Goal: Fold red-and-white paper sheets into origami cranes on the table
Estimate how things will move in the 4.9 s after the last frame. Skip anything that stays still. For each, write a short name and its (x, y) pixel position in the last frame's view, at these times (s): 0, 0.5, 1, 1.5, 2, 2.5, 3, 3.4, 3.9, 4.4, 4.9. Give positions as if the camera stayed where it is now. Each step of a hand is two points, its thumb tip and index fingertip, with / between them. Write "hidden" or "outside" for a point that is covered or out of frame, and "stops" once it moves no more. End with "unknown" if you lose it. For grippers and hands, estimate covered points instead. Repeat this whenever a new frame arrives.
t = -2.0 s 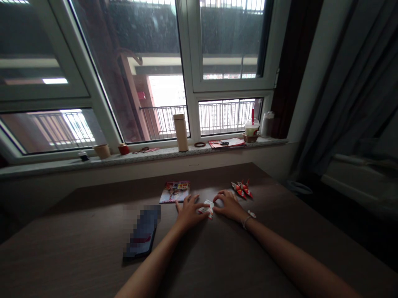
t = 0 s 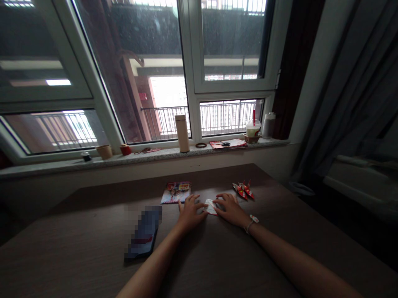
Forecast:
right hand: (216, 209)/(212, 203) (213, 214)/(211, 211) (216, 207)/(213, 209) (215, 206)/(219, 206) (218, 204)/(216, 203) (217, 206)/(217, 203) (218, 205)/(216, 202) (219, 205)/(213, 199) (216, 206)/(214, 205) (214, 207)/(213, 209) (214, 209)/(212, 210)

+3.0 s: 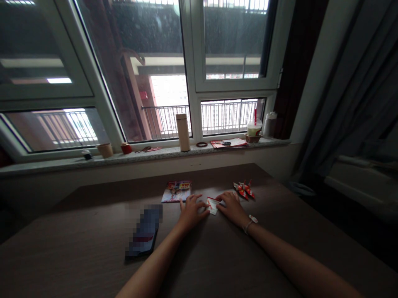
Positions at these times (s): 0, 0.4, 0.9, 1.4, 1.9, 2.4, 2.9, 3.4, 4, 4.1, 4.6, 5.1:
right hand: (218, 204)/(216, 202) (219, 204)/(214, 198) (217, 206)/(214, 204) (215, 206)/(213, 208) (215, 208)/(213, 209) (215, 209)/(213, 209) (216, 209)/(213, 209) (216, 210)/(211, 209) stops

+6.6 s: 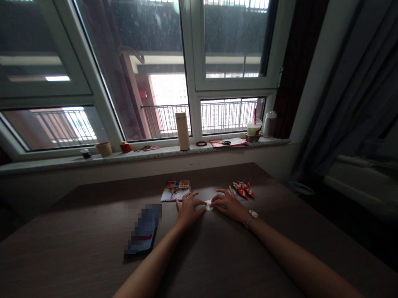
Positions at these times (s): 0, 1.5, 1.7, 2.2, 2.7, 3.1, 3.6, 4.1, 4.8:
right hand: (214, 207)/(210, 208) (215, 211)/(213, 211) (216, 211)/(213, 211) (215, 210)/(212, 210) (215, 208)/(214, 209) (216, 204)/(215, 203) stops

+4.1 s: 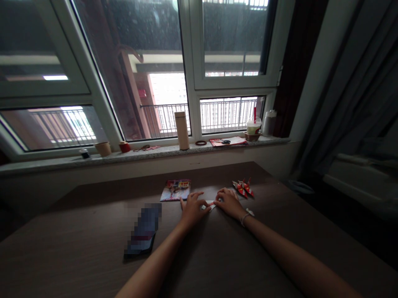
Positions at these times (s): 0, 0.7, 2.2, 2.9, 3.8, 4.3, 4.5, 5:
right hand: (214, 202)/(216, 202) (214, 201)/(216, 202) (219, 201)/(216, 202) (220, 202)/(216, 201) (219, 198)/(217, 198) (215, 200)/(218, 201) (215, 203)/(218, 200) (214, 211)/(218, 200)

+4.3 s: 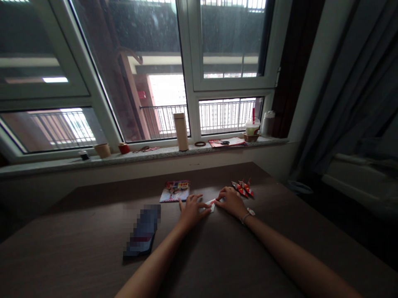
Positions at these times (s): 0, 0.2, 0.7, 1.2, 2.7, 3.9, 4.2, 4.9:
right hand: (215, 201)/(217, 202) (214, 204)/(218, 201) (213, 212)/(217, 201) (214, 203)/(218, 201) (216, 198)/(218, 198) (214, 205)/(209, 204) stops

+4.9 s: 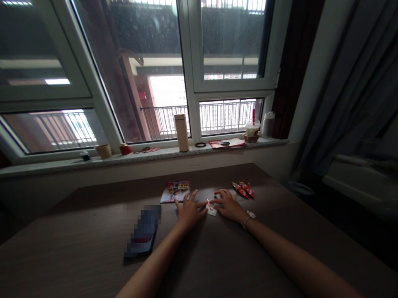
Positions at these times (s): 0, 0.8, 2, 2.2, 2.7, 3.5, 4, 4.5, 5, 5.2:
left hand: (207, 210)/(208, 203) (206, 210)/(205, 199) (214, 214)/(208, 205) (213, 215)/(208, 205) (208, 211)/(207, 206) (210, 214)/(206, 205) (211, 212)/(207, 206) (211, 217)/(207, 206) stops
right hand: (215, 207)/(210, 204) (215, 207)/(208, 198) (213, 215)/(213, 209) (213, 216)/(213, 209) (213, 212)/(213, 209) (213, 219)/(213, 208) (215, 211)/(213, 209) (215, 217)/(213, 208) stops

